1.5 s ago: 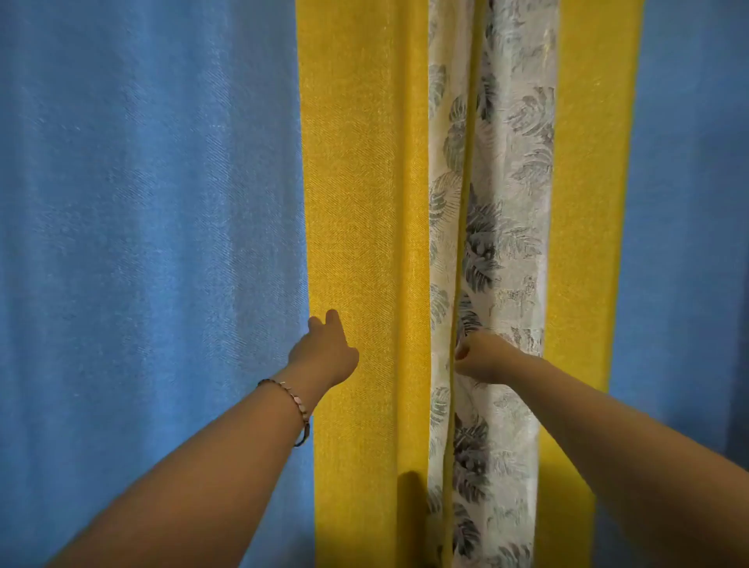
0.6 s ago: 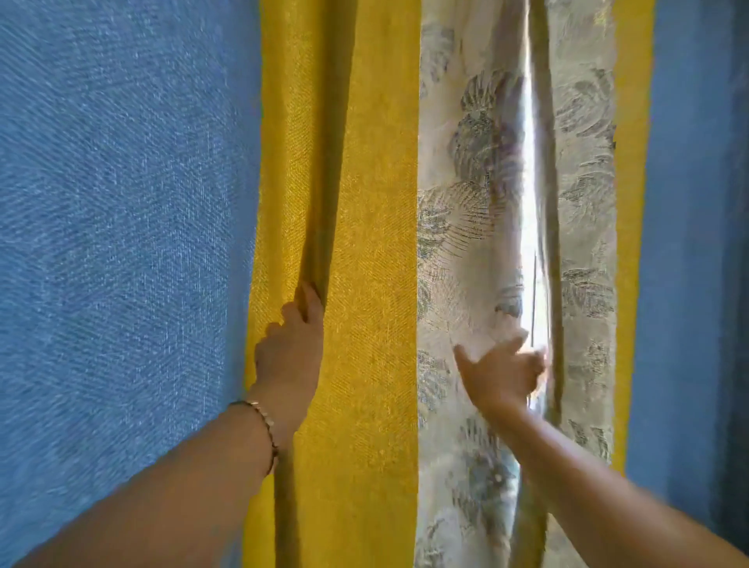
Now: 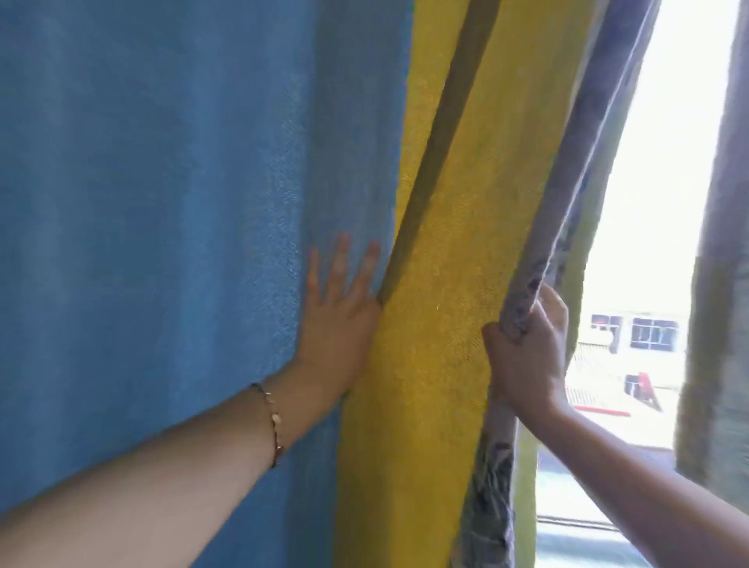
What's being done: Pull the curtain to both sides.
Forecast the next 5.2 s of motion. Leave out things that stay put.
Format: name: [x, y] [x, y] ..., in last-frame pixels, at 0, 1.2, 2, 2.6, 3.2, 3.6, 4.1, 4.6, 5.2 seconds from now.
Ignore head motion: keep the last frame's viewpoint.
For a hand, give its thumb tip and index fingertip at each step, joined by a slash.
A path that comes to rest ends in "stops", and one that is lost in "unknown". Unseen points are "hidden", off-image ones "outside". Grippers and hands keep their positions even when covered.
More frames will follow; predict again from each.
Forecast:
blue and yellow curtain with leaf-print border: [328, 281] outside outside outside outside outside outside outside outside
left hand: [356, 316]/[351, 320] outside outside outside outside outside outside outside outside
right hand: [493, 333]/[506, 337] outside outside outside outside outside outside outside outside

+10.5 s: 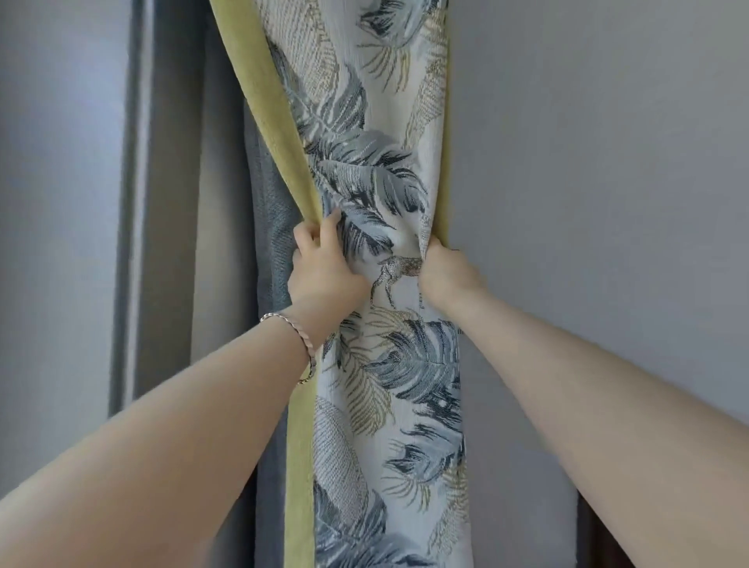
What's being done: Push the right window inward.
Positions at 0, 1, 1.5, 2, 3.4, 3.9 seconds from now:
blue and yellow curtain with leaf-print border: [374, 269] [357, 266] [386, 304] [435, 307] [370, 251] [368, 255]
left hand: [351, 266]/[333, 212] [350, 309]/[344, 282] [367, 349]/[353, 322] [365, 364]/[359, 372] [381, 250]/[368, 229] [367, 237]/[359, 235]
right hand: [433, 264]/[424, 242] [382, 299]/[377, 285] [411, 334]/[398, 316] [420, 329]/[419, 316] [387, 275]/[381, 274] [376, 265]/[375, 267]

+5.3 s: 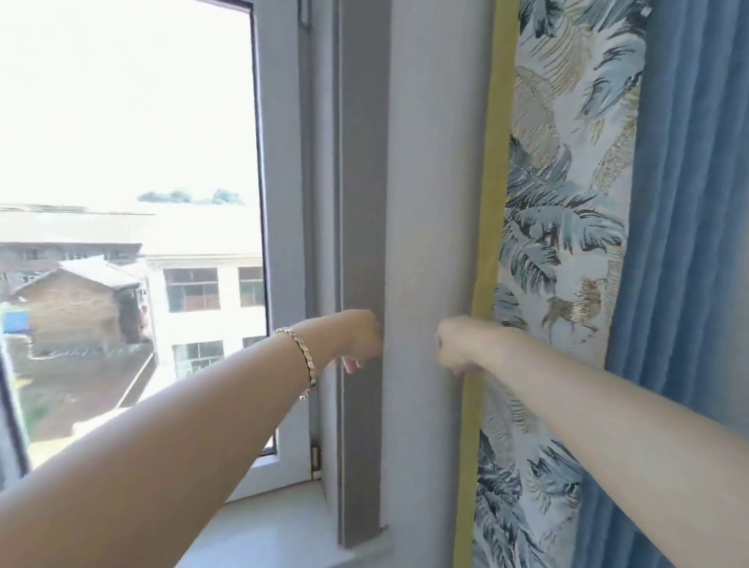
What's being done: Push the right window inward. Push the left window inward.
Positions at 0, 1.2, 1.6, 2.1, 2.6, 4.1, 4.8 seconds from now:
white-framed window sash with handle: [152, 246] [152, 246] outside outside outside [117, 277] outside
left hand: [370, 346]/[367, 365] outside outside outside outside [42, 484]/[21, 517] outside
right hand: [455, 360]/[458, 372] outside outside outside outside [76, 516]/[162, 217] outside

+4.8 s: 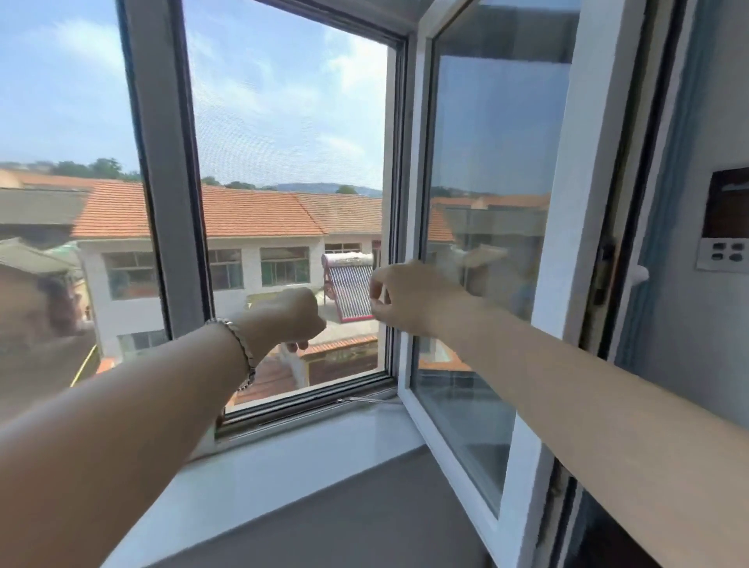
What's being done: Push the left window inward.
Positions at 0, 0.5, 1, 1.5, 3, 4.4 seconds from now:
left hand: [317, 321]/[309, 336] outside unknown
right hand: [376, 297]/[375, 298] outside/[3, 427] unknown

